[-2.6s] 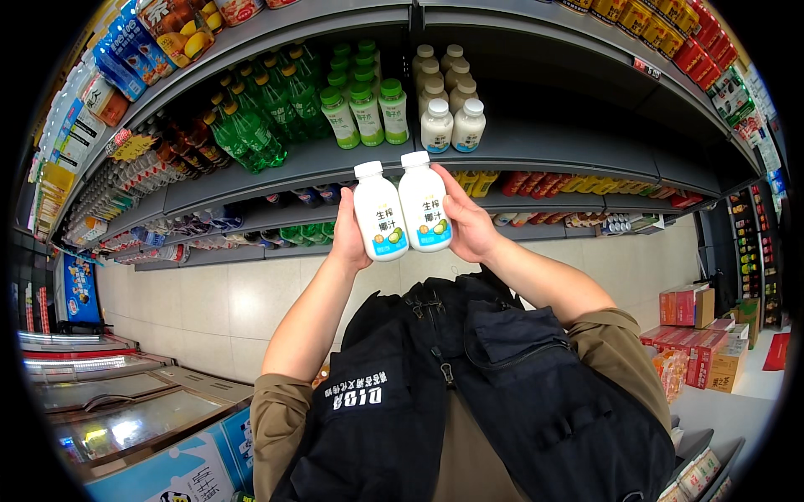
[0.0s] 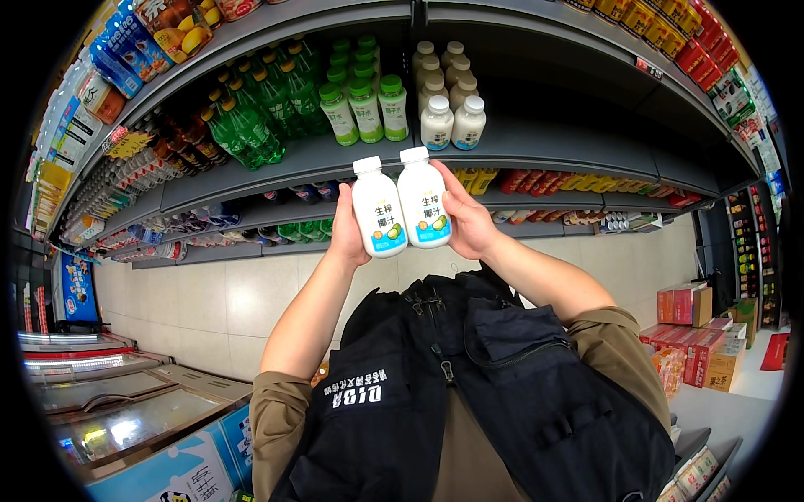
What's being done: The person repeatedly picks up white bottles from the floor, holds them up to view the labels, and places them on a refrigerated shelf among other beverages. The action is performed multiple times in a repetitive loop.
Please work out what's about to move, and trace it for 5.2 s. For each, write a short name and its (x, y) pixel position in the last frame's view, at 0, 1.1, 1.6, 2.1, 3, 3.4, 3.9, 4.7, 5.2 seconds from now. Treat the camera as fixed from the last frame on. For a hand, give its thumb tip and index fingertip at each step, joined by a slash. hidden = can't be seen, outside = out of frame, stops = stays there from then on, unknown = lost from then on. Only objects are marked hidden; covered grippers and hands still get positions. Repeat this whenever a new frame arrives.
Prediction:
left hand: (340, 184)/(386, 178) (340, 185)/(388, 179) (341, 191)/(389, 180) (359, 203)/(394, 191) (367, 201)/(389, 190) (374, 204)/(388, 189) (378, 211)/(384, 191) unknown
right hand: (445, 188)/(430, 165) (445, 190)/(431, 164) (448, 201)/(426, 166) (457, 200)/(419, 185) (454, 189)/(420, 184) (448, 206)/(422, 184) (444, 203)/(421, 183) (442, 202)/(423, 179) (432, 225)/(425, 181)

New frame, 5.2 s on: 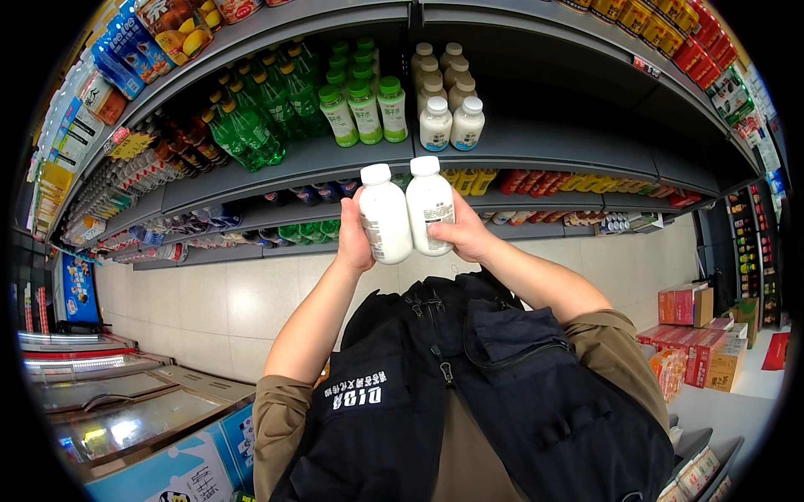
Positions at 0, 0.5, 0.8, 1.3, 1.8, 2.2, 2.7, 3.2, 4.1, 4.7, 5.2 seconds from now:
white coconut drink bottle: (384, 217) (384, 216) (383, 216) (383, 216) (382, 216) (382, 215) (382, 214) (382, 213) (382, 214) (399, 210) (430, 228)
white coconut drink bottle: (430, 208) (430, 207) (429, 208) (429, 209) (428, 209) (427, 208) (428, 205) (428, 206) (428, 208) (460, 201) (530, 122)
left hand: (340, 194)/(381, 180) (339, 194)/(380, 180) (339, 194)/(380, 179) (338, 195)/(380, 180) (337, 194)/(379, 180) (336, 193)/(378, 178) (337, 192)/(378, 177) (336, 192)/(380, 178) (338, 193)/(379, 179) (366, 191)/(394, 181) (403, 216)/(426, 200)

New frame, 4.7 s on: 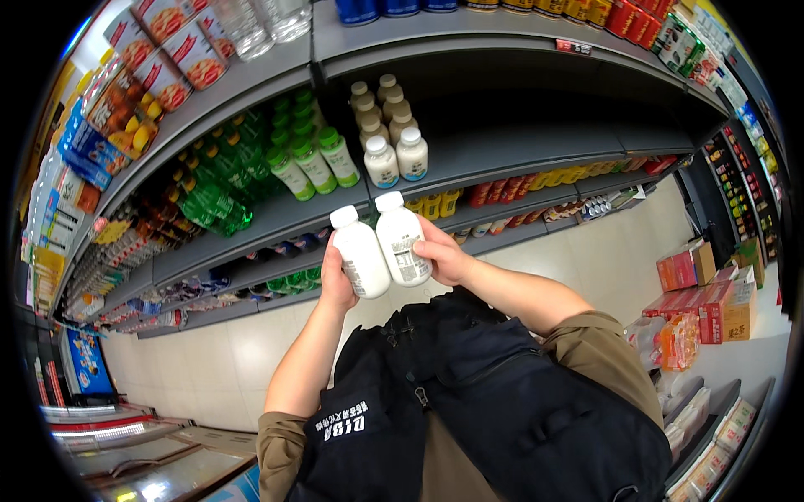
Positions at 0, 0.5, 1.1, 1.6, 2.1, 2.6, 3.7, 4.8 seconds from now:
white coconut drink bottle: (361, 255) (394, 266) (415, 254) (456, 190) (465, 216) (465, 221) (429, 208) (423, 106)
white coconut drink bottle: (402, 242) (473, 137) (441, 101) (434, 89) (420, 89) (414, 91) (427, 89) (427, 89)
left hand: (325, 244)/(352, 227) (364, 261)/(387, 238) (421, 259)/(403, 232) (472, 209)/(447, 170) (481, 235)/(458, 194) (481, 242)/(460, 200) (439, 219)/(413, 185) (449, 278)/(449, 260)
right hand: (415, 244)/(395, 213) (455, 144)/(471, 118) (431, 111)/(446, 82) (420, 109)/(437, 76) (407, 109)/(428, 77) (416, 113)/(423, 90) (433, 244)/(450, 193) (420, 128)/(436, 100)

